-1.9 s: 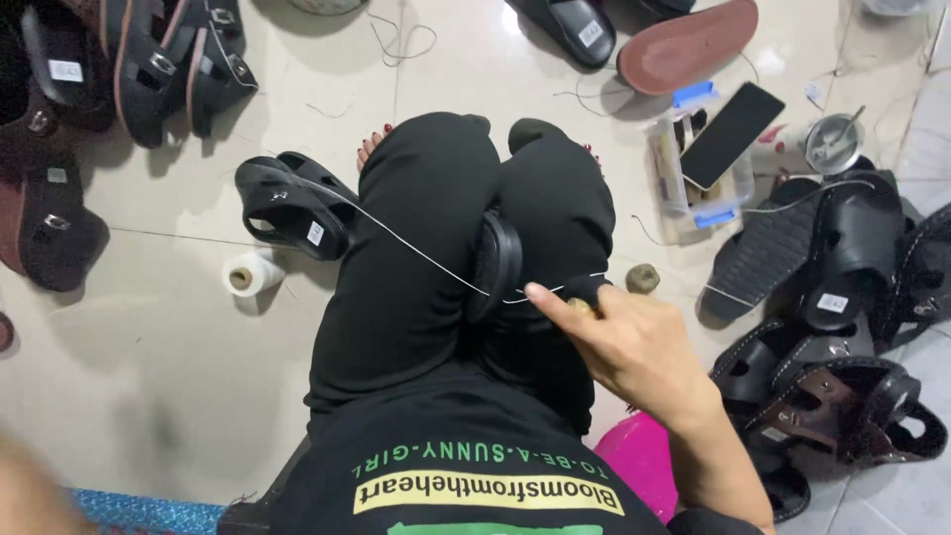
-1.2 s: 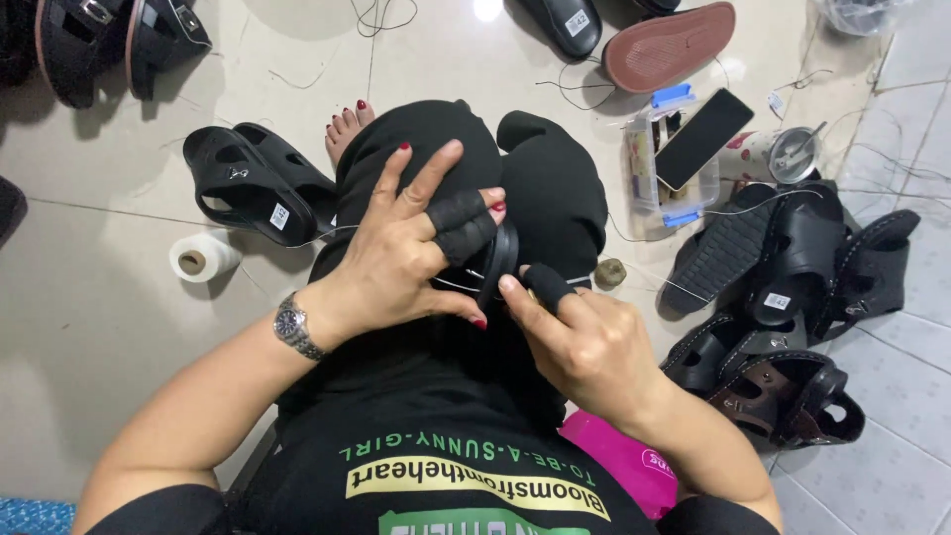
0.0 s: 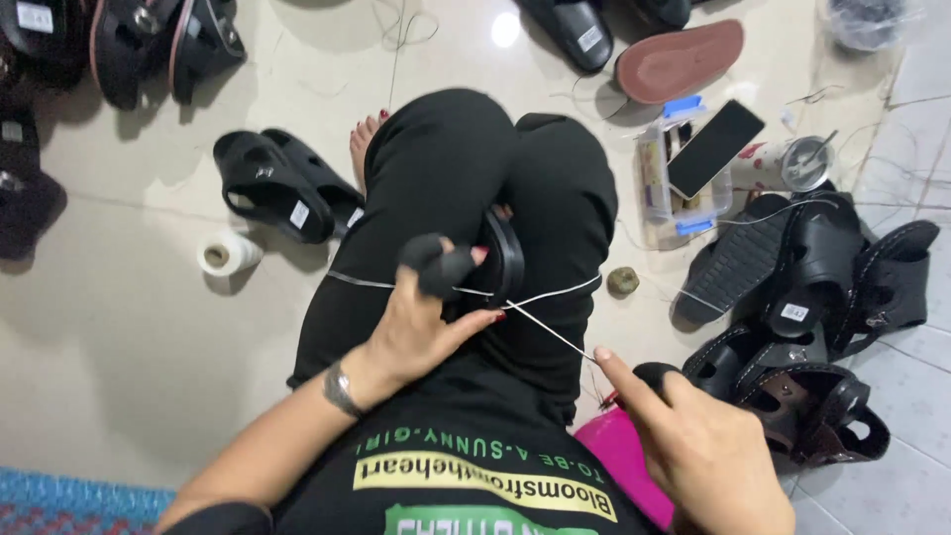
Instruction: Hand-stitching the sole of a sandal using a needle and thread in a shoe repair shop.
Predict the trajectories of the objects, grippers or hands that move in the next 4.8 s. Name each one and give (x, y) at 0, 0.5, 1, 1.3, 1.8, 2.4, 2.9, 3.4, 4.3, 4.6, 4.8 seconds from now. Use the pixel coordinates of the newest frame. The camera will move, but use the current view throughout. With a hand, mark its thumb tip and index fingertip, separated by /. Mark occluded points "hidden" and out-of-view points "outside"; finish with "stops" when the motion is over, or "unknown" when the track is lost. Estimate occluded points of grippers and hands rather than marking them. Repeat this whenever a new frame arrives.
wooden-handled stitching awl: (606, 367) (552, 346) (870, 402) (769, 338) (570, 361) (640, 283) (560, 310) (520, 300) (587, 352) (573, 369) (659, 371)
white stitching thread: (528, 314) (532, 306) (529, 307) (536, 300) (531, 313) (505, 307) (548, 270) (548, 270) (526, 306) (512, 338) (514, 331)
left hand: (493, 310)/(477, 261) (500, 306)/(504, 256) (250, 209)/(181, 172) (432, 314)/(418, 289) (471, 306)/(481, 252) (258, 214)/(229, 249) (481, 318)/(488, 231) (479, 312)/(470, 246) (496, 313)/(485, 264) (490, 311)/(512, 255) (489, 314)/(497, 247)
right hand: (626, 392)/(592, 342) (560, 337)/(543, 315) (819, 421)/(881, 371) (724, 329)/(736, 313) (537, 370)/(535, 341) (638, 284)/(642, 246) (556, 329)/(519, 286) (525, 312)/(516, 280) (557, 372)/(556, 332) (539, 389)/(538, 390) (615, 374)/(608, 365)

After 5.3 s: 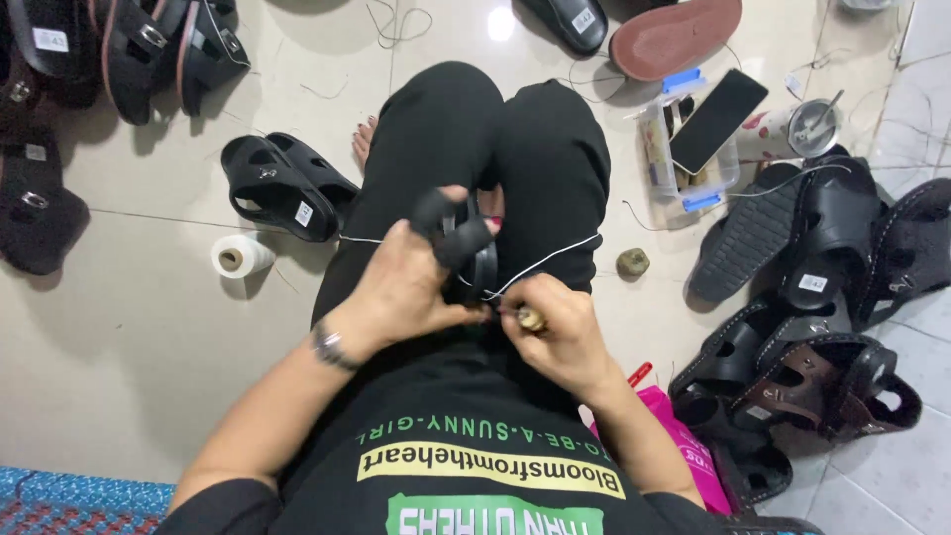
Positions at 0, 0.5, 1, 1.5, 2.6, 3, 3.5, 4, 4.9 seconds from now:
wooden-handled stitching awl: (528, 317) (554, 343) (858, 350) (613, 274) (511, 299) (511, 303) (559, 325) (562, 335) (776, 344)
white stitching thread: (513, 285) (503, 298) (499, 294) (517, 300) (537, 237) (468, 309) (517, 296) (507, 302) (511, 311)
left hand: (480, 322)/(475, 227) (405, 271)/(395, 226) (347, 271)/(320, 264) (464, 339)/(414, 342) (482, 305)/(478, 236) (439, 336)/(456, 326) (491, 311)/(465, 276) (483, 311)/(462, 270) (299, 265)/(278, 261)
right hand: (509, 312)/(515, 300) (571, 326)/(563, 290) (680, 323)/(693, 269) (569, 275)/(567, 280) (530, 314)/(496, 284) (515, 306)/(515, 293) (612, 375)/(568, 329) (515, 344)/(517, 328) (790, 316)/(818, 329)

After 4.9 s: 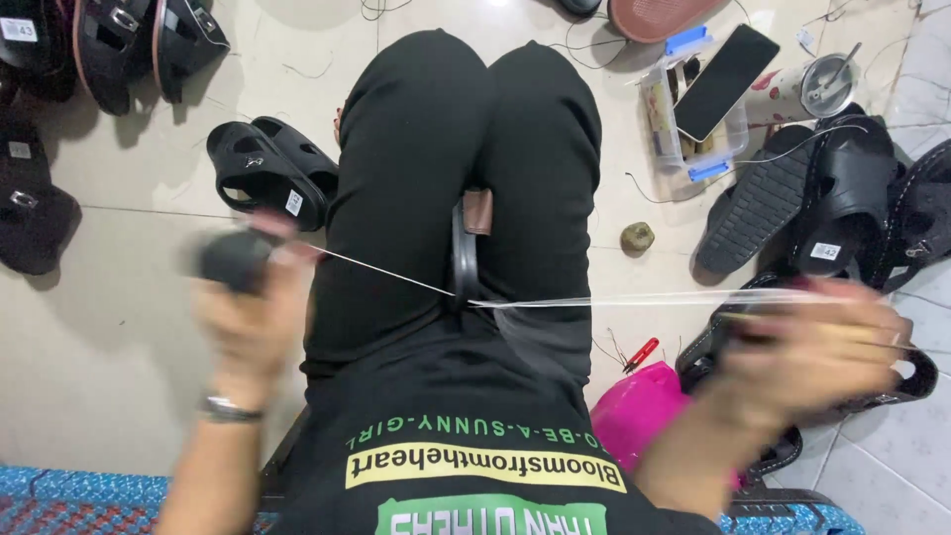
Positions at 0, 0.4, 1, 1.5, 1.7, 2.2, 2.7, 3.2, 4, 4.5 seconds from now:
black sandal with brown straps: (470, 247) (470, 247) (470, 247) (485, 240) (481, 240) (489, 243) (491, 242) (493, 238) (478, 245) (478, 245)
wooden-handled stitching awl: (788, 330) (629, 318) (576, 277) (555, 296) (548, 294) (511, 296) (549, 315) (590, 336) (824, 327) (563, 334)
white stitching thread: (513, 303) (519, 301) (498, 311) (536, 271) (536, 271) (464, 301) (472, 288) (516, 307) (514, 303) (500, 304)
left hand: (295, 262)/(273, 259) (452, 339)/(431, 337) (402, 381)/(359, 394) (484, 330)/(472, 233) (486, 310)/(477, 235) (454, 326)/(445, 297) (484, 311)/(452, 306) (500, 306)/(490, 241) (330, 264)/(311, 250) (443, 348)/(431, 354)
right hand: (802, 301)/(832, 314) (635, 310)/(637, 274) (540, 274)/(546, 264) (551, 319)/(511, 284) (551, 320)/(504, 281) (516, 309)/(512, 283) (522, 302)/(507, 287) (541, 351)/(542, 343) (859, 315)/(882, 295) (534, 344)/(522, 318)

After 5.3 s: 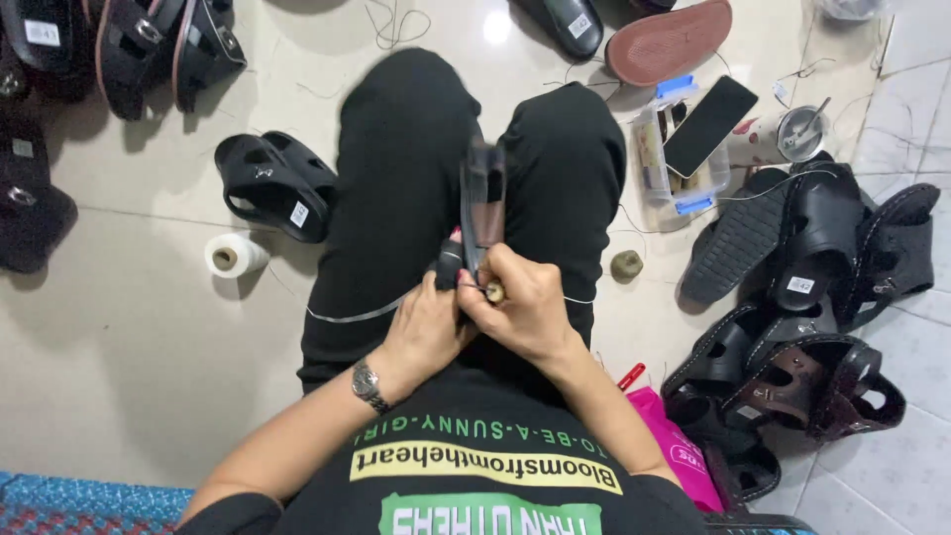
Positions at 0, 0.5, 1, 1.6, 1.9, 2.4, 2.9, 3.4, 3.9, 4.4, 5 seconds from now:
black sandal with brown straps: (481, 205) (499, 169) (500, 177) (514, 174) (503, 176) (503, 176) (502, 172) (501, 177) (506, 198) (499, 185) (499, 185)
wooden-handled stitching awl: (492, 293) (645, 236) (543, 313) (508, 309) (506, 314) (496, 308) (516, 321) (565, 344) (559, 364) (672, 345) (539, 337)
white stitching thread: (364, 314) (443, 299) (448, 310) (448, 310) (471, 322) (453, 308) (494, 311) (505, 321) (509, 339) (504, 313) (486, 314)
left hand: (479, 329)/(458, 302) (241, 259)/(239, 250) (471, 328)/(469, 231) (474, 318)/(475, 250) (434, 351)/(452, 332) (450, 313)/(451, 299) (481, 319)/(449, 288) (493, 321)/(461, 295) (500, 333)/(457, 313) (379, 307)/(368, 309) (443, 355)/(416, 354)
right hand: (454, 282)/(483, 293) (614, 286)/(631, 245) (536, 328)/(501, 297) (511, 332)/(496, 305) (513, 324)/(508, 307) (508, 314)/(500, 300) (561, 372)/(522, 316) (512, 355)/(518, 349) (546, 377)/(553, 373) (663, 323)/(663, 307) (522, 342)/(519, 296)

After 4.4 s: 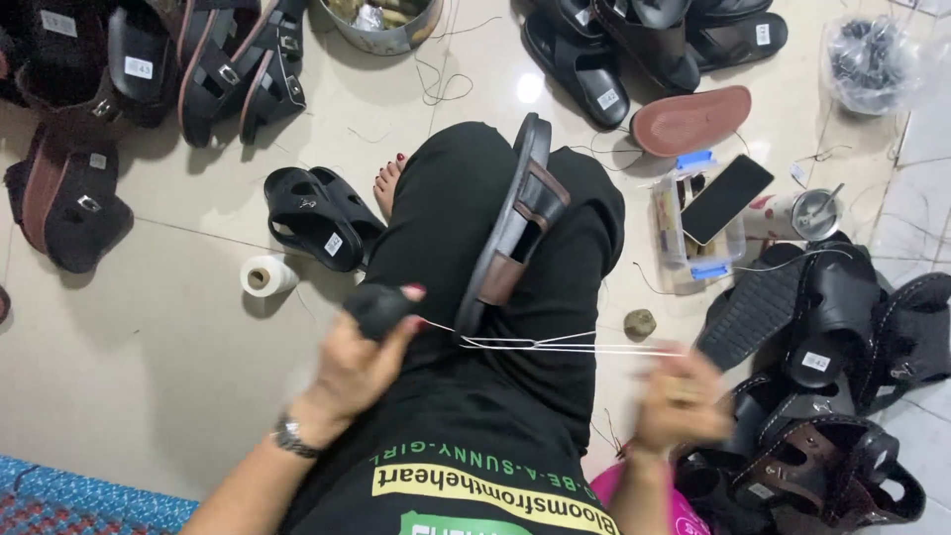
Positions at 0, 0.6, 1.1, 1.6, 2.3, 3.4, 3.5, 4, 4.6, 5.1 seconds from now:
black sandal with brown straps: (514, 226) (514, 226) (514, 226) (514, 226) (537, 220) (531, 219) (532, 218) (544, 221) stops
wooden-handled stitching awl: (678, 392) (553, 369) (568, 322) (559, 350) (520, 343) (582, 385) (581, 384) (515, 378) (629, 367) (588, 307)
white stitching thread: (520, 343) (505, 341) (483, 359) (523, 340) (523, 340) (520, 352) (521, 352) (499, 340) (535, 343) (523, 333)
left hand: (406, 323)/(396, 324) (460, 376)/(434, 373) (446, 407)/(401, 417) (477, 377)/(482, 276) (489, 354)/(488, 296) (517, 354)/(480, 303) (519, 352)/(481, 303) (474, 349)/(468, 285) (481, 366)/(449, 359) (465, 391)/(418, 399)
right hand: (669, 370)/(670, 354) (535, 372)/(536, 327) (538, 305)/(543, 309) (554, 367)/(524, 330) (520, 358)/(511, 339) (539, 392)/(538, 386) (537, 394)/(538, 390) (517, 369)/(511, 362) (592, 367)/(618, 368) (554, 299)/(558, 300)

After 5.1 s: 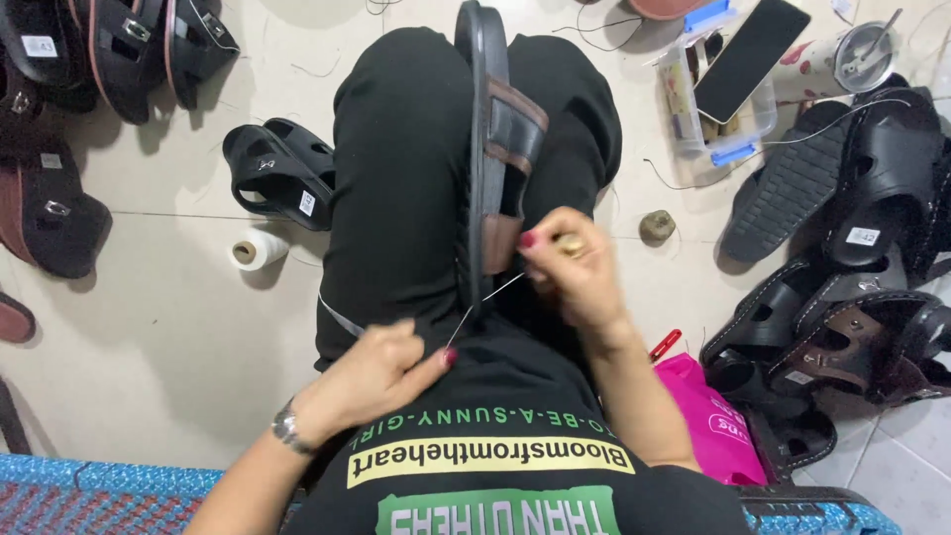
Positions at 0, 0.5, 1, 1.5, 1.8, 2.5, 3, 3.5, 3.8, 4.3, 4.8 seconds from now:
black sandal with brown straps: (495, 156) (495, 156) (482, 169) (486, 166) (484, 158) (484, 159) (500, 154) (495, 153) (492, 156) (499, 174) (477, 170)
wooden-handled stitching awl: (568, 244) (546, 303) (539, 297) (521, 303) (563, 329) (521, 295) (502, 290) (552, 314) (589, 332) (597, 322) (818, 307)
white stitching thread: (487, 297) (498, 277) (498, 277) (498, 277) (498, 277) (498, 277) (439, 320) (458, 298) (477, 295) (504, 305) (481, 309)
left hand: (445, 362)/(399, 378) (425, 335)/(385, 218) (482, 327)/(470, 239) (485, 326)/(470, 229) (472, 309)/(458, 225) (475, 322)/(464, 230) (425, 363)/(441, 342) (489, 320)/(447, 318) (453, 341)/(406, 295) (502, 321)/(460, 296) (268, 275)/(231, 295)
right hand: (526, 242)/(533, 242) (542, 325)/(501, 291) (542, 318)/(495, 293) (532, 324)/(494, 288) (604, 368)/(538, 304) (534, 318)/(486, 286) (520, 310)/(514, 286) (525, 316)/(490, 292) (550, 354)/(547, 308) (561, 310)/(559, 309) (866, 286)/(879, 270)

